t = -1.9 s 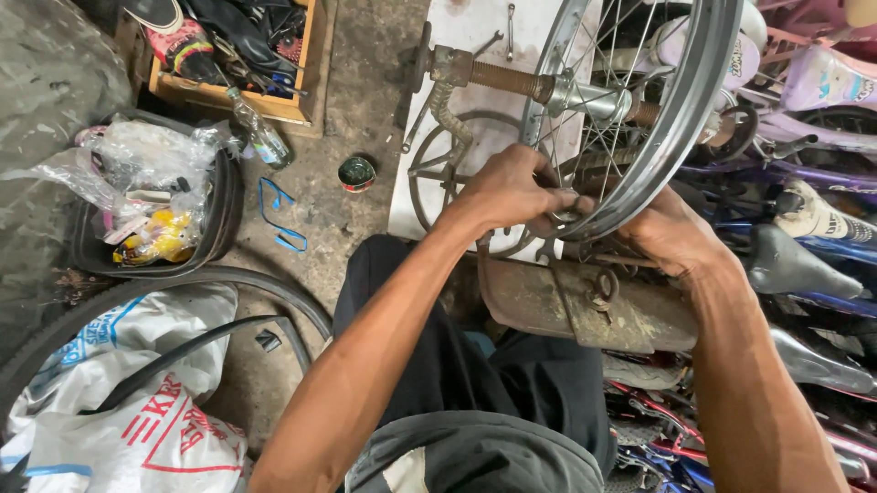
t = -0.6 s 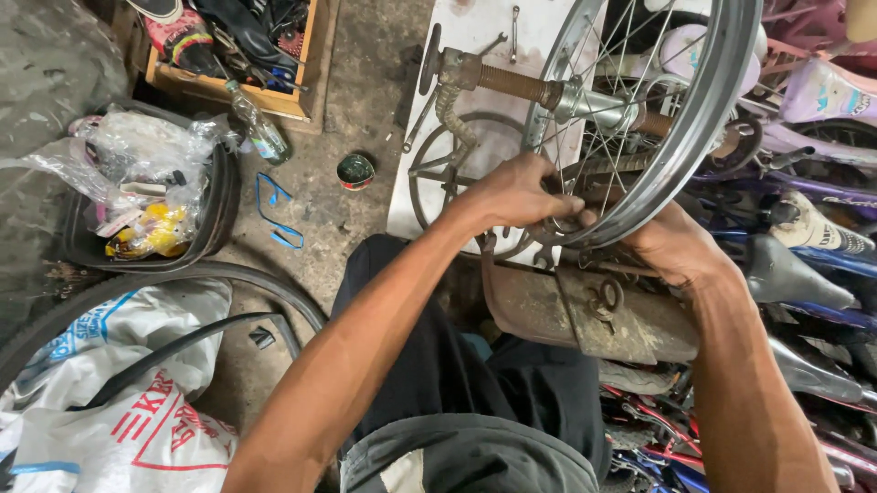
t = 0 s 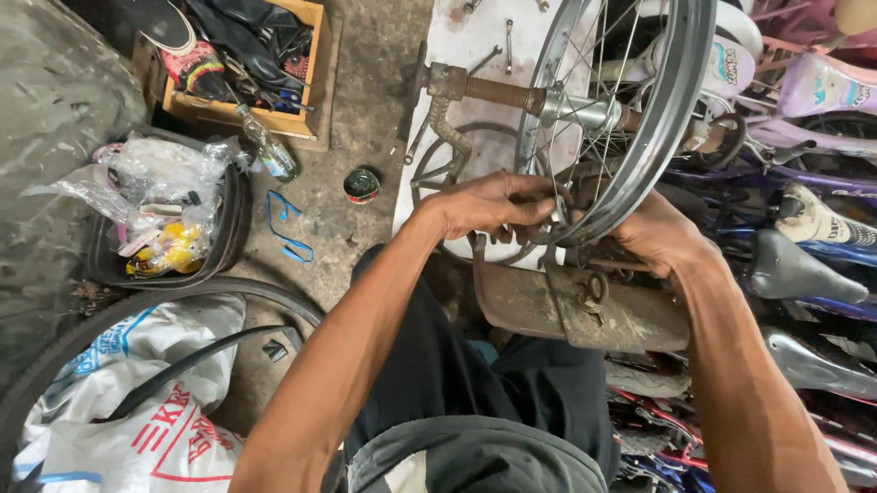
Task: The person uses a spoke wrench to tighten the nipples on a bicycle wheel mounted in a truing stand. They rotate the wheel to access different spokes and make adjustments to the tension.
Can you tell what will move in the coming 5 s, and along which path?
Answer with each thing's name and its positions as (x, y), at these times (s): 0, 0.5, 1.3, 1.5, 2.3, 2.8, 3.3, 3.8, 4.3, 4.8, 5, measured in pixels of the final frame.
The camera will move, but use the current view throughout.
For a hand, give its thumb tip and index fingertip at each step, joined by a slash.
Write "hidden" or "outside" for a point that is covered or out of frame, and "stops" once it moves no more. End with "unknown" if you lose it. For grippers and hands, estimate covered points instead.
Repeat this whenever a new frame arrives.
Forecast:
silver spoked bicycle wheel: (614, 110) (602, 107) (599, 103) (600, 104) (600, 101) (598, 99) (580, 99) (582, 96) (580, 100) (587, 106) (588, 107)
round metal spoke wrench: (560, 208) (553, 213) (547, 221) (554, 220) hidden hidden hidden hidden hidden hidden hidden
left hand: (555, 213)/(566, 201) (577, 209)/(527, 222) (537, 235)/(544, 199) (533, 233)/(547, 208) (574, 222)/(558, 202) (573, 233)/(560, 229) (544, 215)/(548, 200) (557, 215)/(563, 198) (554, 207)/(552, 195) (556, 206)/(548, 197) (564, 204)/(551, 201)
right hand: (574, 218)/(577, 218) (581, 208)/(588, 218) (591, 199)/(581, 195) (590, 190)/(582, 186) (588, 189)/(585, 181) (593, 190)/(587, 182) (591, 185)/(585, 172) (588, 191)/(579, 176) (583, 207)/(573, 193) stops

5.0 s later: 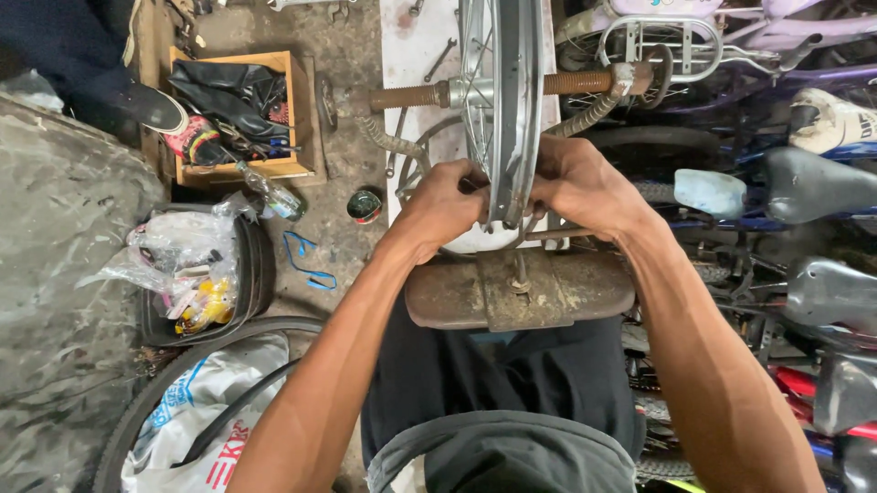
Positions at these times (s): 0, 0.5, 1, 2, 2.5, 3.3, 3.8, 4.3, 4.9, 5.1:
left hand: (505, 191)/(498, 189) (508, 200)/(498, 194) (507, 201)/(507, 194) (488, 210)/(503, 198) (480, 207)/(505, 206) (471, 209)/(475, 196) (497, 211)/(495, 193) (507, 211)/(491, 185) (498, 189)/(494, 183) (495, 184)/(494, 182)
right hand: (516, 191)/(504, 178) (513, 191)/(505, 184) (526, 201)/(512, 183) (517, 200)/(513, 189) (522, 206)/(512, 192) (538, 195)/(529, 188) (518, 191)/(518, 178) (527, 197)/(512, 174) (511, 205)/(500, 184) (521, 202)/(508, 180)

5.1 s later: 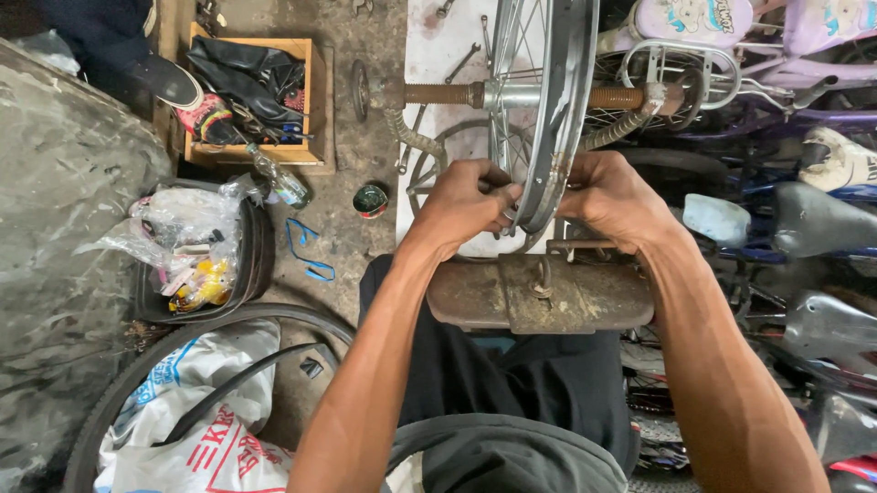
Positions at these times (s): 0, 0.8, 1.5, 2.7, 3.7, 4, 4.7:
round metal spoke wrench: (510, 215) (516, 199) (520, 201) (518, 197) (518, 200) (515, 210) (512, 214)
left hand: (519, 189)/(517, 186) (509, 178)/(506, 170) (516, 198)/(510, 187) (525, 204)/(510, 191) (522, 183)/(519, 181) (521, 191)/(518, 189) (523, 193)/(515, 198)
right hand: (545, 209)/(533, 186) (550, 206)/(541, 192) (556, 208)/(555, 206) (550, 208)/(545, 195) (540, 197)/(535, 200) (544, 215)/(530, 204) (539, 216)/(527, 206)

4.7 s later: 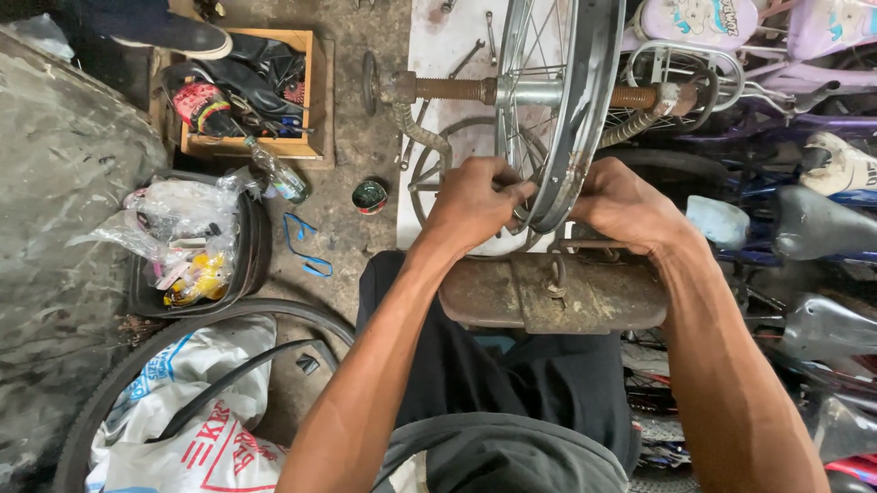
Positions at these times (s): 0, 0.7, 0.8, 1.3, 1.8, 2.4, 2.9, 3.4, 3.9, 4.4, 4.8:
silver spoked bicycle wheel: (559, 93) (558, 90) (557, 89) (559, 91) (559, 93) (556, 94) (553, 94) (550, 93) (546, 91) stops
left hand: (534, 189)/(525, 194) (532, 207)/(530, 185) (534, 206)/(528, 181) (531, 209)/(534, 196) (525, 201)/(544, 188) (533, 200)/(540, 185) (541, 199)/(528, 189) (531, 194)/(530, 183) (530, 209)/(535, 173) (528, 216)/(541, 185) (518, 216)/(533, 189)
right hand: (550, 212)/(538, 202) (541, 211)/(537, 202) (539, 209)/(539, 203) (551, 213)/(540, 202) (551, 211)/(537, 193) (551, 213)/(541, 199) (551, 216)/(531, 197) (559, 206)/(540, 198) (560, 178)/(549, 168) (563, 170)/(561, 163) (563, 195)/(552, 176)

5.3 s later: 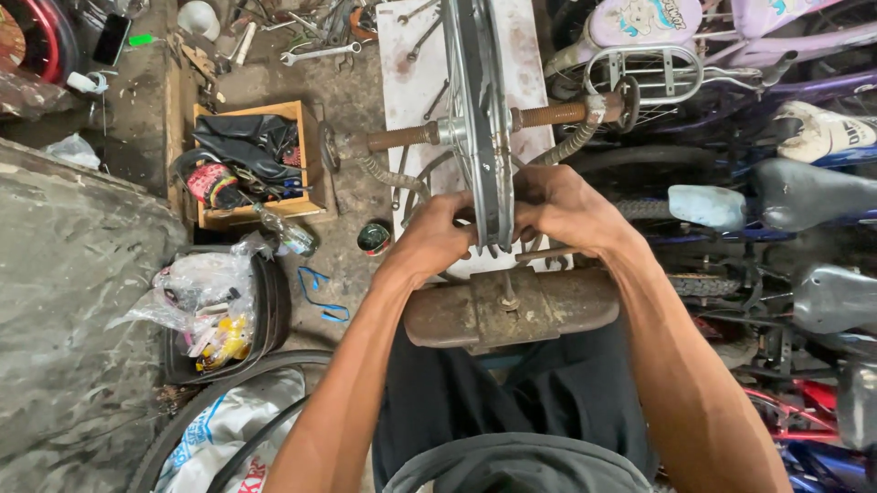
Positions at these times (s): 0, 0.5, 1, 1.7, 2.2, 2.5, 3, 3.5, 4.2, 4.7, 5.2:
left hand: (492, 231)/(494, 211) (496, 229)/(491, 216) (497, 226)/(491, 217) (494, 226)/(491, 222) (494, 235)/(496, 229) (496, 232)/(483, 236) (500, 231)/(483, 230) (492, 234)/(494, 225) (483, 247)/(494, 239) (466, 255)/(485, 233) (470, 254)/(480, 231)
right hand: (511, 219)/(501, 203) (511, 223)/(498, 197) (515, 229)/(502, 210) (504, 231)/(503, 219) (511, 219)/(503, 224) (514, 216)/(515, 231) (515, 215)/(507, 219) (519, 210)/(507, 204) (510, 220)/(499, 199) (510, 225)/(493, 208) (511, 229)/(494, 216)

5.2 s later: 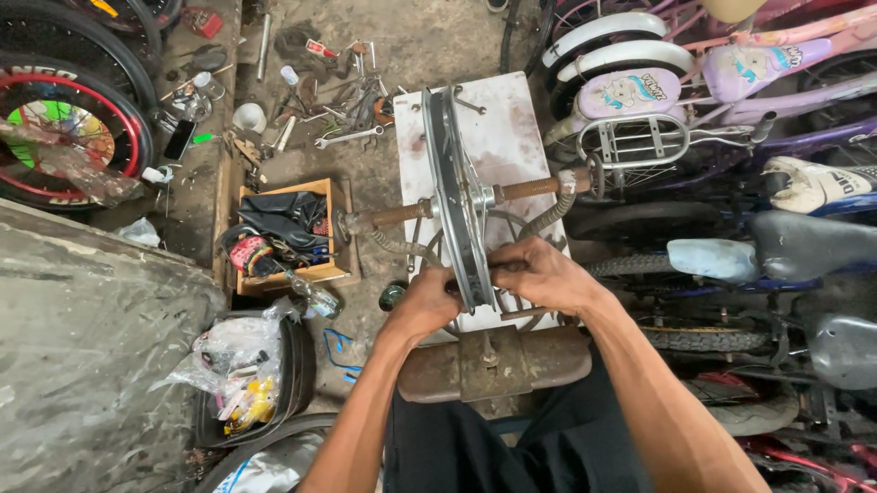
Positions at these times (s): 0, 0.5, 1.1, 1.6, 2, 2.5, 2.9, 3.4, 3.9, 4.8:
silver spoked bicycle wheel: (458, 200) (462, 202) (455, 196) (449, 196) (449, 196) (452, 197) (458, 198) (468, 197) (471, 196) (477, 197)
left hand: (467, 305)/(477, 283) (474, 303)/(479, 295) (465, 307)/(480, 276) (456, 305)/(470, 276) (458, 309)/(471, 279) (457, 282)/(470, 272) (464, 298)/(471, 275) (475, 289)/(472, 280) (470, 284)/(477, 275) (474, 281)/(478, 273)
right hand: (500, 282)/(487, 269) (492, 272)/(484, 262) (494, 263)/(480, 249) (497, 258)/(481, 248) (495, 261)/(478, 248) (486, 274)/(480, 264) (482, 278)/(475, 270) (489, 285)/(482, 277) (493, 285)/(484, 275) (496, 288)/(488, 272)

